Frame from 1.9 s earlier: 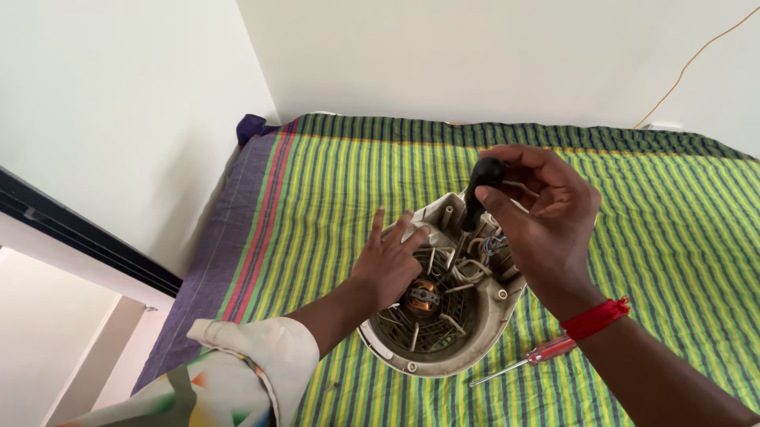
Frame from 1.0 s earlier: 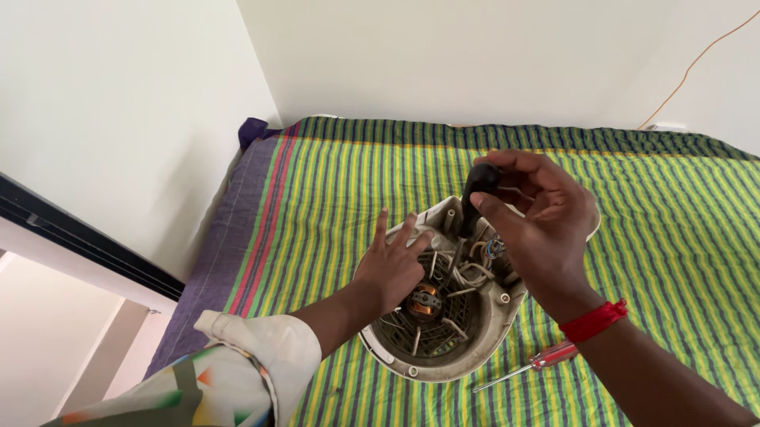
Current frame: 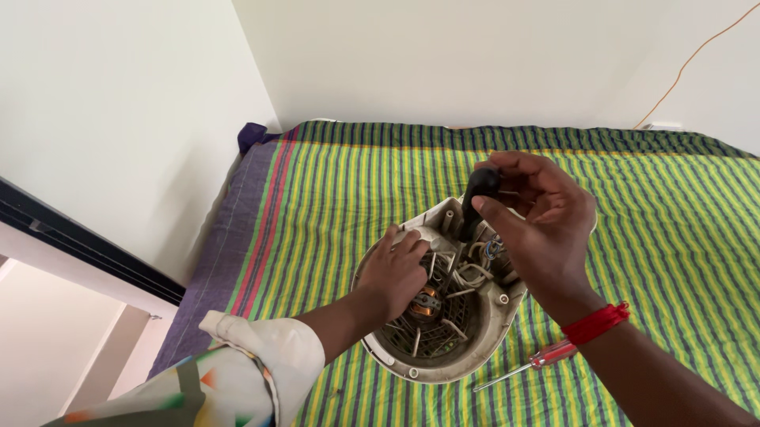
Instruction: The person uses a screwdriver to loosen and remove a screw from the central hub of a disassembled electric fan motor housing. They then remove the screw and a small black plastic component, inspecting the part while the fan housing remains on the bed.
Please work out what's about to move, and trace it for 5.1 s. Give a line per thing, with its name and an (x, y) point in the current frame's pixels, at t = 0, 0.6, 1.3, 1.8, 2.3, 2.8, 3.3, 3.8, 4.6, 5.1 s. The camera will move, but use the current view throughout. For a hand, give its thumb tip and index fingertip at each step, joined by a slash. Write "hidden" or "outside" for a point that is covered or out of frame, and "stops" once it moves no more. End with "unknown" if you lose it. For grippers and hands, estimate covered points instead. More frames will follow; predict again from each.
black-handled screwdriver: (474, 210) (468, 200) (469, 182) (462, 174) (478, 164) (479, 158) (485, 150) (482, 142) (470, 149) (460, 149)
left hand: (403, 287)/(403, 284) (400, 278)/(401, 277) (400, 267)/(401, 263) (396, 261)/(401, 256) (407, 254)/(413, 248) (406, 250)/(410, 247) (413, 244)/(418, 243) (409, 236)/(412, 236) (405, 234)/(407, 234) (366, 222)/(364, 218)
right hand: (478, 200)/(490, 161) (472, 191)/(483, 156) (474, 175)/(484, 138) (467, 165)/(479, 131) (484, 154)/(494, 120) (484, 149)/(496, 113) (490, 139)/(504, 101) (489, 133)/(502, 94) (476, 140)/(487, 105) (465, 141)/(476, 106)

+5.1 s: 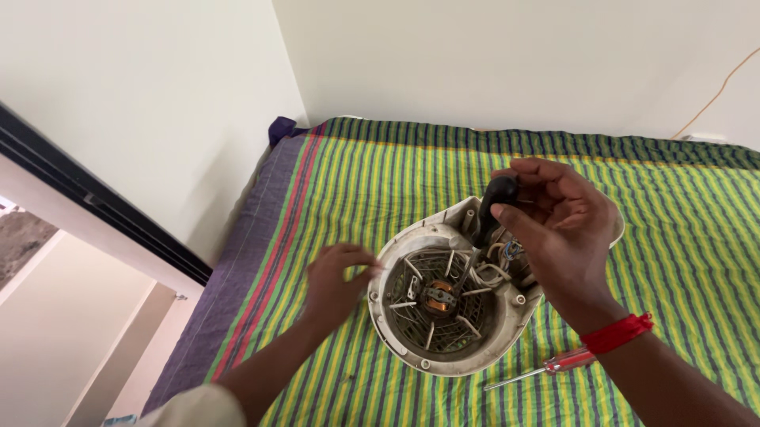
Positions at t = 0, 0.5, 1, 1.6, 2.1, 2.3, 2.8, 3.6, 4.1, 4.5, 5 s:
black-handled screwdriver: (490, 215) (490, 201) (444, 208) (427, 245) (439, 255) (444, 257) (452, 258) (450, 264) (456, 260) (456, 259) (446, 265)
small metal screw: (382, 268) (339, 340) (321, 344) (313, 359) (297, 387) stops
left hand: (378, 271)/(377, 265) (342, 345)/(340, 339) (325, 346)/(325, 335) (378, 284)/(377, 275) (431, 276)/(436, 256) (435, 280)/(439, 258) (441, 281)/(445, 259) (435, 286)/(439, 264) (444, 282)/(454, 250) (447, 283)/(451, 256) (446, 294)/(447, 246)
right hand: (497, 206)/(513, 167) (499, 192)/(513, 157) (453, 199)/(461, 169) (432, 242)/(436, 213) (444, 258)/(451, 236) (451, 261)/(457, 239) (461, 264)/(468, 242) (449, 267)/(463, 251) (464, 264)/(460, 249) (470, 259)/(460, 248) (439, 256)/(446, 241)

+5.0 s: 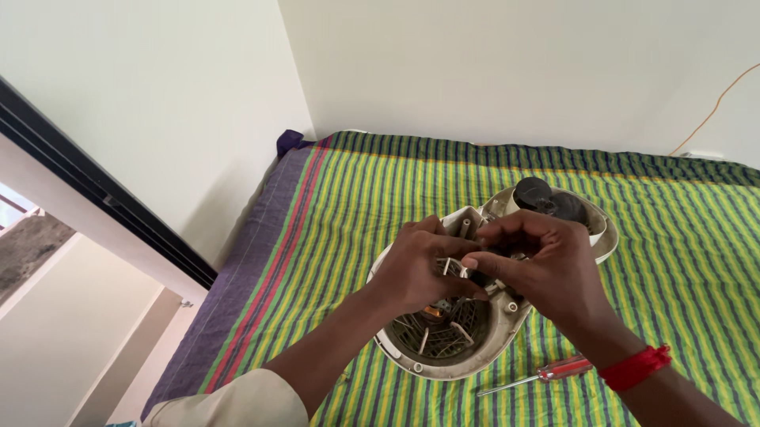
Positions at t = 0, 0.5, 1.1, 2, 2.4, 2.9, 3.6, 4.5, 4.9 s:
black-handled screwdriver: (482, 270) (478, 275) (473, 274) (469, 278) (472, 280) (467, 284) stops
left hand: (481, 301)/(483, 252) (479, 311)/(478, 264) (464, 306)/(469, 271) (470, 315)/(461, 274) (468, 312)/(470, 272) (460, 324)/(452, 280) (467, 329)/(455, 288) (454, 306)/(461, 276) (452, 325)/(452, 291)
right hand: (476, 260)/(484, 245) (489, 271)/(484, 248) (483, 267)/(456, 248) (474, 266)/(474, 249) (486, 274)/(472, 250) (479, 275)/(450, 262) (453, 267)/(460, 260) (475, 292)/(440, 275) (445, 301)/(436, 259)

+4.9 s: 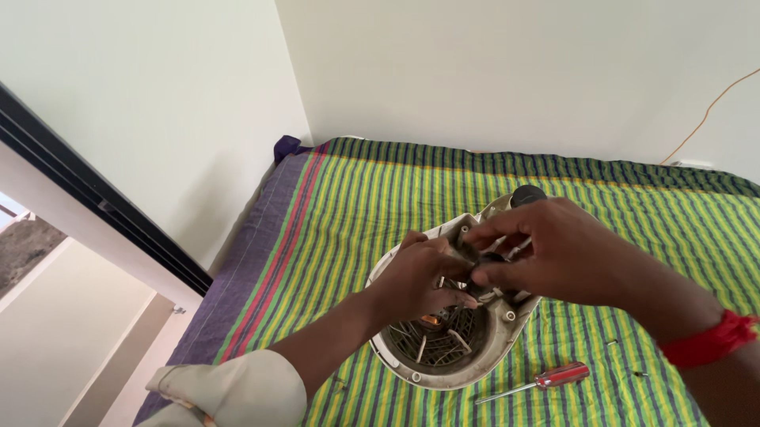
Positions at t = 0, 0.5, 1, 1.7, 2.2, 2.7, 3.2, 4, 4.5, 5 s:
left hand: (469, 313)/(469, 280) (477, 320)/(465, 277) (473, 311)/(472, 273) (480, 320)/(462, 282) (481, 307)/(475, 270) (474, 299)/(480, 268) (481, 309)/(470, 266) (484, 303)/(478, 258) (488, 300)/(490, 262) (483, 304)/(471, 262)
right hand: (470, 283)/(459, 245) (461, 275)/(473, 263) (490, 283)/(453, 264) (466, 266)/(486, 252) (489, 265)/(496, 251) (509, 269)/(471, 251) (469, 257)/(483, 242) (479, 274)/(469, 237) (489, 256)/(484, 235) (473, 265)/(481, 234)

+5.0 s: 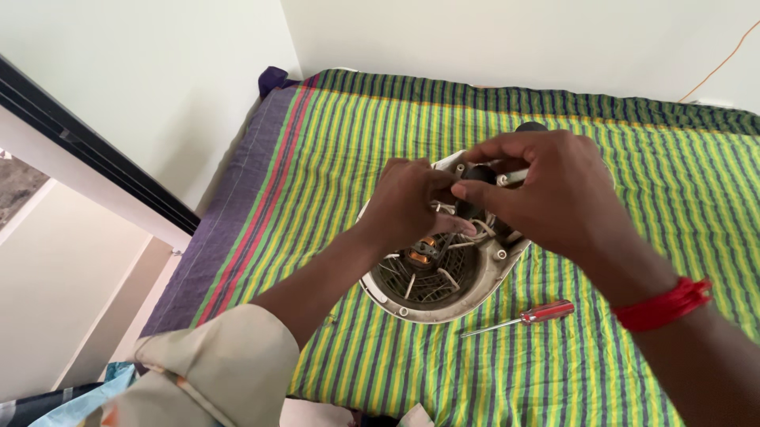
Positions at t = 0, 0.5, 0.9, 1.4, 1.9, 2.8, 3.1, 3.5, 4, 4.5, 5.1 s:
black-handled screwdriver: (471, 196) (470, 203) (470, 204) (473, 204) (473, 197) (469, 192) (467, 187) (464, 182) (465, 184) (479, 192) (480, 182)
left hand: (469, 238)/(459, 195) (473, 242)/(469, 205) (462, 234)/(466, 204) (478, 241)/(461, 201) (465, 216)/(475, 180) (476, 222)/(463, 180) (472, 209)/(469, 181) (463, 211)/(456, 181) (471, 223)/(464, 181) (420, 263)/(433, 226) (417, 272)/(432, 233)
right hand: (459, 195)/(469, 163) (472, 188)/(478, 162) (477, 205)/(451, 174) (466, 181)/(480, 162) (481, 180)/(466, 155) (470, 167)/(480, 145) (479, 178)/(470, 150) (473, 184)/(463, 155) (460, 183)/(472, 152) (476, 203)/(487, 156) (469, 189)/(490, 143)

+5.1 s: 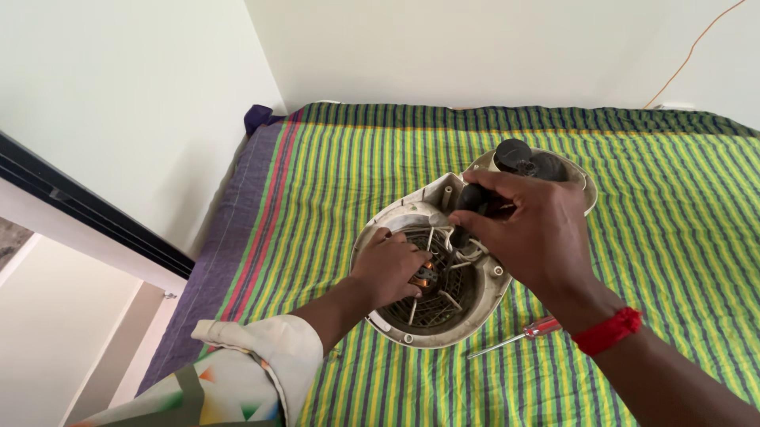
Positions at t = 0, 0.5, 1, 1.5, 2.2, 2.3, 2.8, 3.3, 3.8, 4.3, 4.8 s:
black-handled screwdriver: (467, 213) (469, 220) (473, 224) (461, 225) (452, 224) (452, 223) (455, 228) (451, 232) (460, 235) (460, 234) (463, 223)
left hand: (417, 299)/(427, 259) (415, 293)/(416, 262) (413, 295)/(415, 263) (413, 295)/(418, 261) (411, 296)/(414, 264) (411, 295)/(415, 264) (413, 298)/(416, 266) (415, 298)/(414, 273) (416, 298)/(417, 270) stops
right hand: (458, 221)/(472, 177) (461, 225)/(479, 180) (470, 229)/(485, 185) (457, 231)/(473, 199) (461, 223)/(454, 188) (466, 222)/(456, 187) (469, 220)/(459, 193) (455, 232)/(452, 197) (458, 229)/(465, 198) (458, 231)/(463, 204) (468, 228)/(470, 191)

